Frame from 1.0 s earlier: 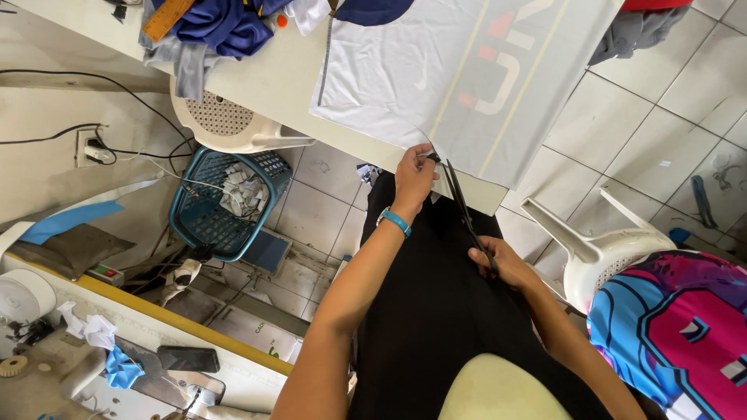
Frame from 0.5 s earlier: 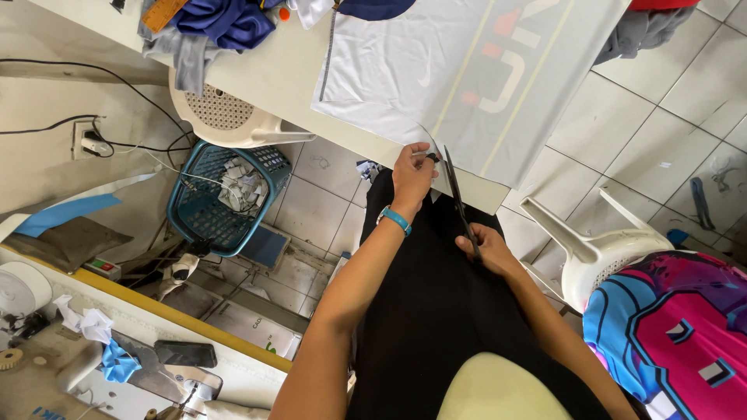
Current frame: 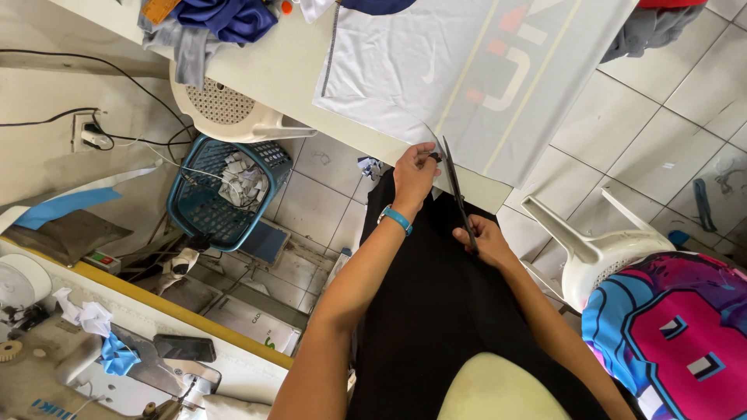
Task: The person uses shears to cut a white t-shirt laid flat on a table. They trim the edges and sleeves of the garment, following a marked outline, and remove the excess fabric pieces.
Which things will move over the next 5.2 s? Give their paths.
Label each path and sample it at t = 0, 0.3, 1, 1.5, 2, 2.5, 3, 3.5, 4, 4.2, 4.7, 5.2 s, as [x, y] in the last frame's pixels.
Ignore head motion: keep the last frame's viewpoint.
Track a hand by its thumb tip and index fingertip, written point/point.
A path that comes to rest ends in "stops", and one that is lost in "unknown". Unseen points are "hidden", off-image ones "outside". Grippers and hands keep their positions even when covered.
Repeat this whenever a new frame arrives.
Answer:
black shears: [459, 198] [459, 199] [462, 198] [465, 194] [469, 190] [468, 184] [469, 177] [464, 155] [471, 150] [468, 147] [458, 130] [463, 124]
white printed t-shirt: [476, 72] [474, 71] [475, 71] [477, 69] [481, 61] [485, 56] [490, 51] [483, 41] [477, 35] stops
left hand: [430, 160]/[433, 147] [430, 160]/[434, 147] [429, 161]/[434, 149] [433, 159]/[436, 149] [441, 153]/[441, 148] [441, 155]/[442, 151] [439, 156]/[443, 153] [439, 156]/[441, 152] [440, 158]/[442, 154] [441, 158]/[443, 154] [443, 159]/[446, 154] [448, 159]/[448, 155]
right hand: [451, 230]/[466, 239] [454, 230]/[468, 240] [457, 231]/[474, 238] [463, 231]/[482, 236] [470, 225]/[489, 232] [468, 216]/[488, 223] [472, 213]/[495, 215] [471, 187]/[495, 192] [484, 183]/[509, 180] [481, 177]/[507, 175] [471, 153]/[499, 156] [481, 150]/[509, 143]

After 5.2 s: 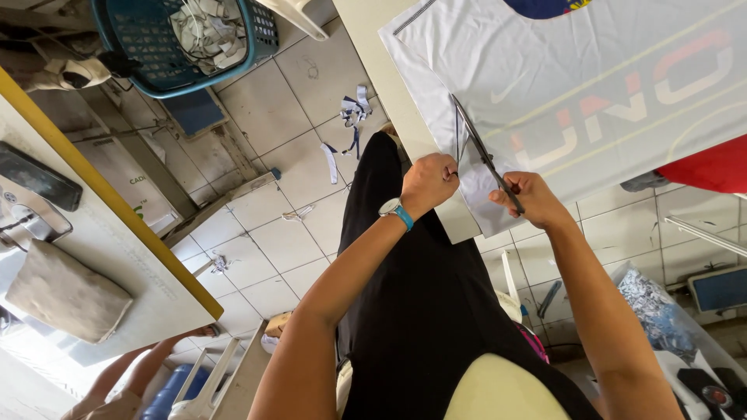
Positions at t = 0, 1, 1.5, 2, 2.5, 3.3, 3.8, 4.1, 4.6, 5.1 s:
black shears: [487, 159] [491, 139] [490, 127] [527, 153] [504, 189] [550, 223] [570, 222] [548, 215] [442, 179] [423, 209]
white printed t-shirt: [563, 93] [568, 82] [569, 75] [598, 73] [633, 64] [639, 100] [609, 98] [626, 93] [566, 97] [550, 98]
small dark fabric scrap: [453, 174] [455, 176] [453, 179] [406, 107] [415, 54] [427, 71] [454, 109] [468, 130] [442, 31] [440, 26]
left hand: [452, 178]/[454, 174] [452, 181]/[454, 176] [450, 184]/[453, 182] [402, 112]/[403, 106] [410, 59]/[407, 40] [424, 77]/[432, 67] [491, 202]/[502, 196] [464, 130]/[488, 107] [439, 27]/[451, 5] [436, 22]/[445, 1]
right hand: [486, 192]/[508, 200] [497, 175]/[520, 179] [496, 165]/[519, 169] [496, 197]/[514, 181] [474, 227]/[505, 207] [514, 254]/[533, 232] [531, 250]/[547, 227] [505, 238]/[528, 219] [397, 182]/[415, 180] [374, 208]/[392, 209]

